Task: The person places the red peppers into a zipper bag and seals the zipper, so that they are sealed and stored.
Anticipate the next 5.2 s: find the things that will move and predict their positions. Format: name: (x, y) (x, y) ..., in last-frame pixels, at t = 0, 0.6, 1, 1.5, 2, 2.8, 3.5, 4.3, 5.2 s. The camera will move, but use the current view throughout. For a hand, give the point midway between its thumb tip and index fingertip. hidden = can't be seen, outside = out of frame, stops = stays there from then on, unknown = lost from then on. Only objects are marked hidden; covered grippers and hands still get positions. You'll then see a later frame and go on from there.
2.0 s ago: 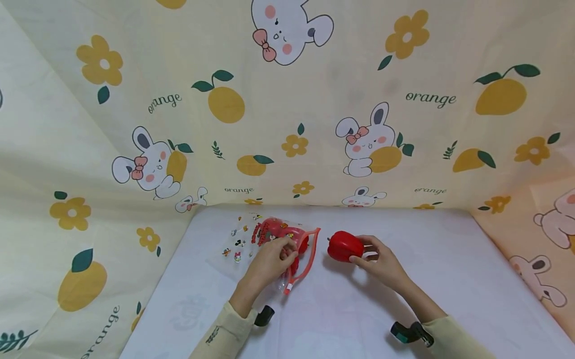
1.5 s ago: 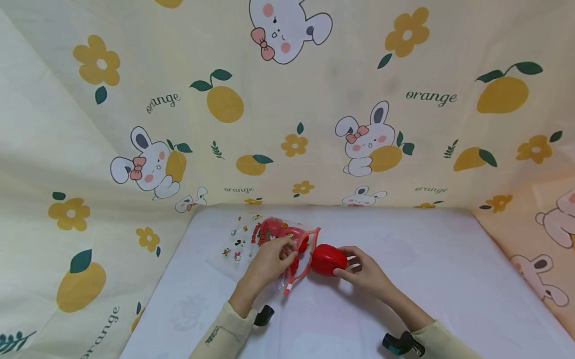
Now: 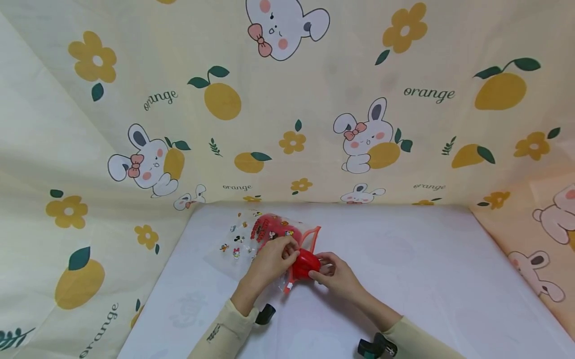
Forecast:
red bell pepper: (305, 264) (304, 266) (299, 264) (295, 263) (290, 262) (286, 262) (283, 261) stops
left hand: (304, 253) (305, 253) (306, 254) (306, 253) (306, 252) (303, 256) (292, 272) (290, 285) (290, 291)
right hand: (319, 265) (318, 266) (312, 263) (309, 264) (305, 261) (313, 274) (302, 288) (294, 289) (294, 286)

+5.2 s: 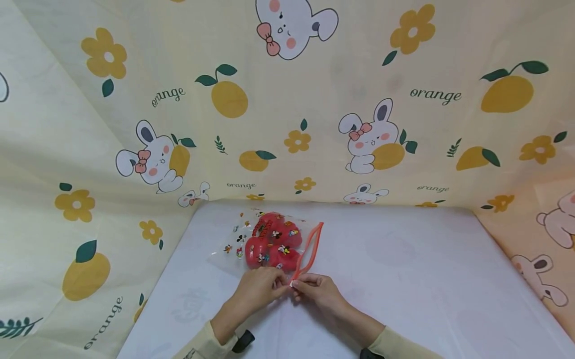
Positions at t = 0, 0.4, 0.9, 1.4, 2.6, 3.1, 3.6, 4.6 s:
right hand: (297, 284) (295, 285) (300, 281) (306, 274) (316, 253) (318, 249) (325, 241) (341, 229)

